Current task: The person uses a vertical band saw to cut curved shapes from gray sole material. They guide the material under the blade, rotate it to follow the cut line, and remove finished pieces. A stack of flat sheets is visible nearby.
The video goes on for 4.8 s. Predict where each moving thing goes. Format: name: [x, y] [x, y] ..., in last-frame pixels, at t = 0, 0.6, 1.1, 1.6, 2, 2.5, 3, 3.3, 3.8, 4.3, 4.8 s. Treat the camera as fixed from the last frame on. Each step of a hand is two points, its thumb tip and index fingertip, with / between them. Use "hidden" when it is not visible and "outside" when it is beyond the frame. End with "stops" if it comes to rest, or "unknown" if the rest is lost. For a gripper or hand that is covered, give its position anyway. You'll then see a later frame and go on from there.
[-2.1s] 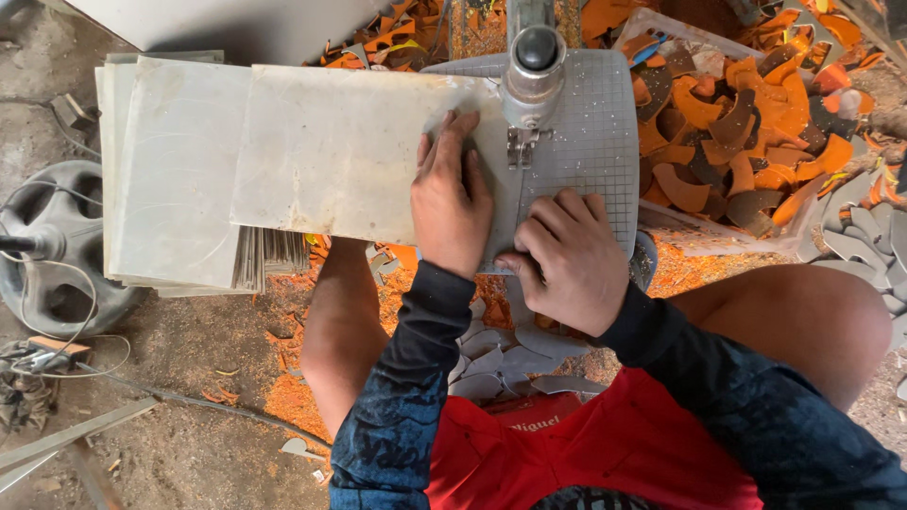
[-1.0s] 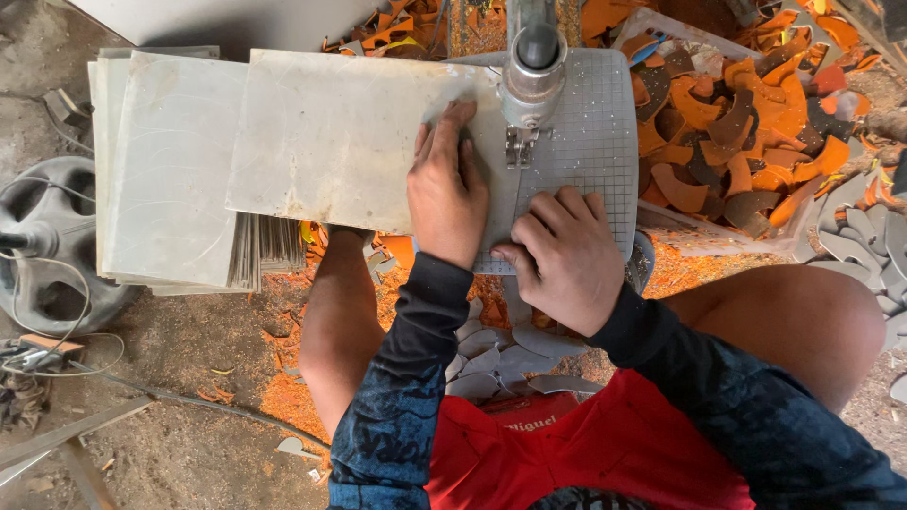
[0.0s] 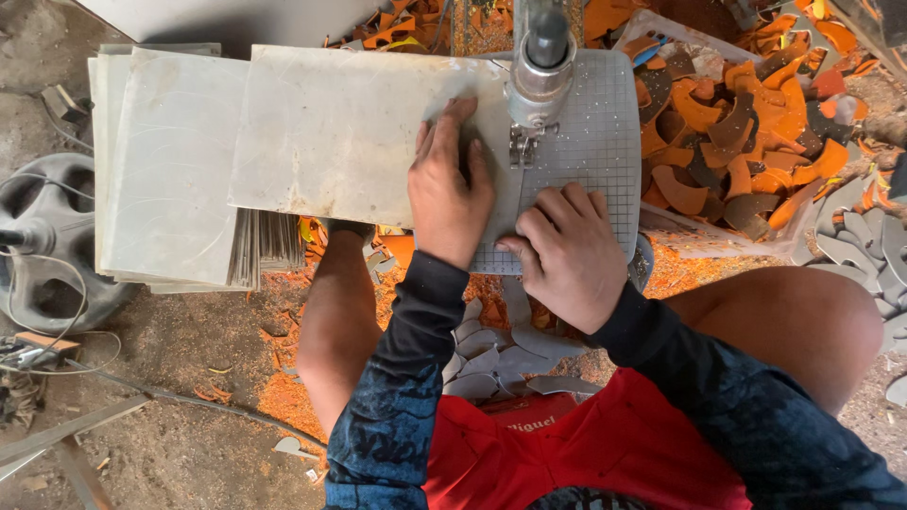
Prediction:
gray sheet of sole material: [377, 139] [379, 144] [379, 156] [380, 168] [384, 181] [389, 204] [390, 219] [394, 224] [393, 218] [388, 203] [386, 193]
left hand: [466, 142]/[467, 102] [472, 154]/[460, 109] [472, 165]/[456, 117] [473, 169]/[463, 123] [479, 179]/[460, 123] [488, 192]/[467, 135] [522, 237]/[477, 168] [522, 237]/[481, 172] [525, 236]/[485, 167] [512, 243]/[487, 161] [512, 237]/[485, 158]
right hand: [506, 243]/[532, 240] [512, 240]/[537, 234] [519, 235]/[549, 230] [531, 229]/[563, 222] [542, 231]/[539, 199] [535, 234]/[548, 209] [540, 231]/[555, 202] [548, 229]/[560, 202] [552, 221]/[556, 200] [546, 221]/[556, 200] [543, 218]/[555, 197]

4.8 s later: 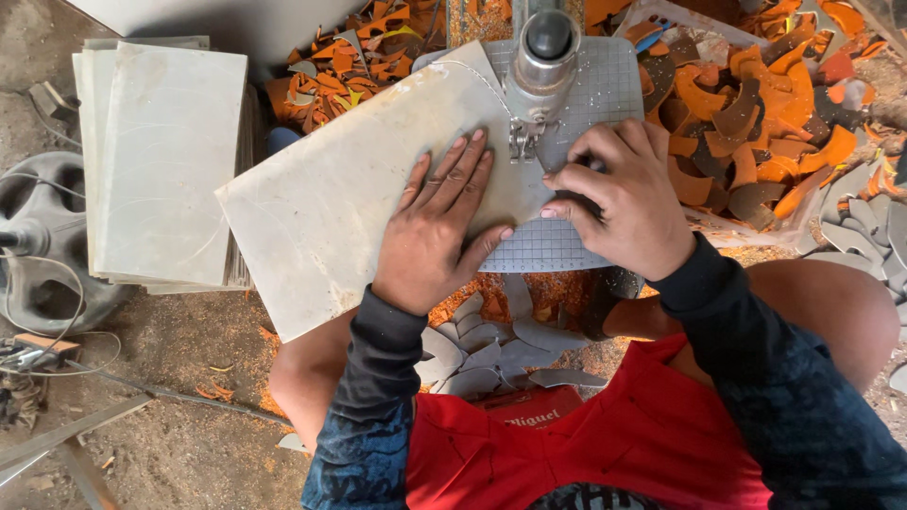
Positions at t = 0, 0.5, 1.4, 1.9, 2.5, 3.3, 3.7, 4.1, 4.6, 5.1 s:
gray sheet of sole material: [383, 190] [381, 180] [381, 164] [381, 160] [381, 147] [380, 142] [380, 141] [380, 140] [381, 137] [380, 129]
left hand: [512, 233]/[484, 152] [507, 228]/[487, 147] [506, 220]/[487, 138] [506, 215]/[489, 133] [505, 212]/[491, 129] [508, 206]/[494, 122] [509, 200]/[493, 119] [510, 197]/[493, 117] [512, 193]/[492, 111] [509, 187]/[493, 108]
right hand: [544, 212]/[556, 191] [541, 209]/[553, 174] [538, 207]/[555, 166] [540, 201]/[555, 160] [538, 197]/[556, 159] [539, 190]/[559, 152] [540, 187]/[560, 150] [540, 183]/[561, 147] [541, 179]/[564, 145] [542, 175]/[566, 142]

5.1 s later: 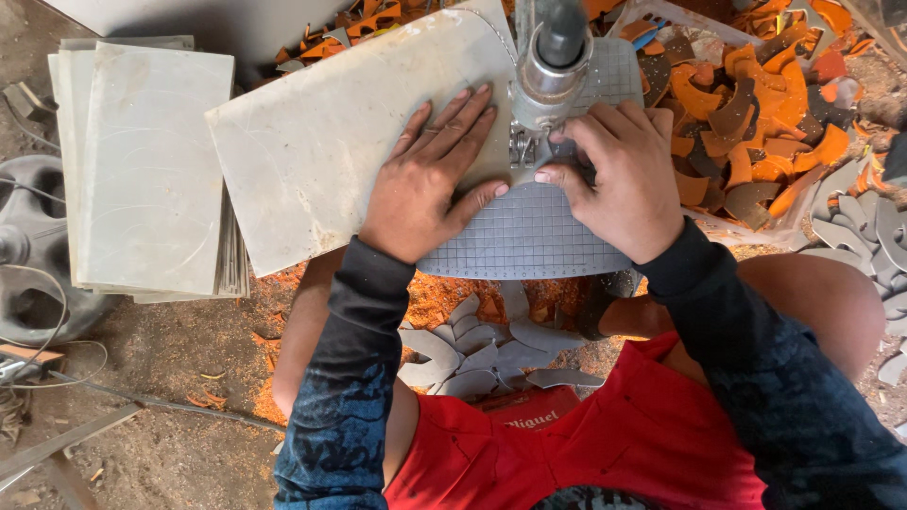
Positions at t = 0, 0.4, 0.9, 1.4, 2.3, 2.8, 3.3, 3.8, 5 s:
gray sheet of sole material: [374, 132] [373, 124] [373, 112] [372, 104] [370, 101] [368, 111] [363, 165] [378, 238] [444, 310]
narrow gray offcut strip: hidden hidden hidden [551, 102] [563, 97] [604, 54] hidden hidden hidden
left hand: [507, 190]/[490, 110] [507, 188]/[492, 105] [505, 183]/[489, 101] [505, 176]/[491, 96] [507, 167]/[491, 86] [500, 159]/[482, 79] [492, 208]/[472, 133] [516, 239]/[477, 174] [518, 224]/[461, 184]
right hand: [539, 177]/[564, 144] [540, 173]/[566, 139] [552, 167]/[569, 139] [550, 159]/[568, 136] [551, 148]/[574, 136] [593, 116]/[589, 91] [586, 113]/[617, 16] [580, 192]/[570, 180] [549, 248]/[537, 210]

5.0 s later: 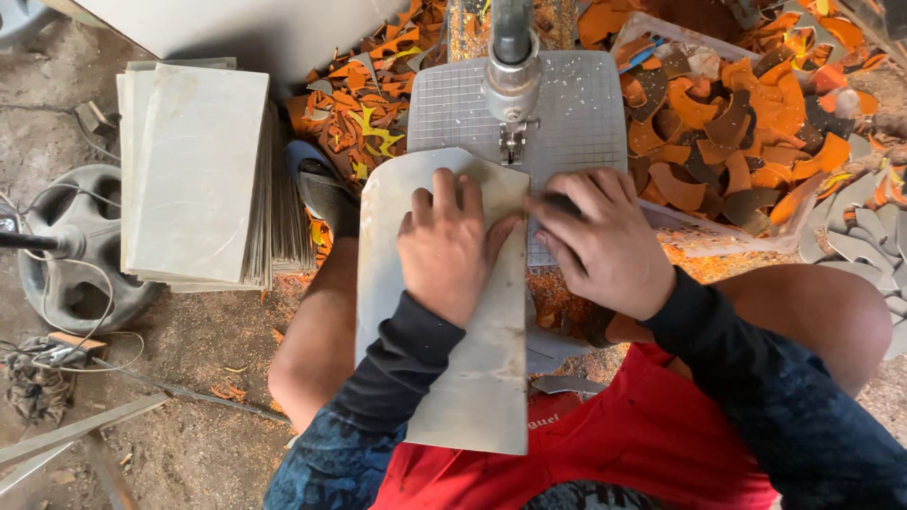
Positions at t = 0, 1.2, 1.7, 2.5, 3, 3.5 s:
gray sheet of sole material: [444, 300] [522, 318] stops
left hand: [514, 222]/[462, 184] [509, 240]/[481, 184] [513, 239]/[491, 175] stops
right hand: [543, 244]/[532, 208] [548, 246]/[551, 197] [547, 246]/[550, 196] [542, 245]/[547, 192] [540, 249]/[547, 188] [529, 277]/[542, 210]

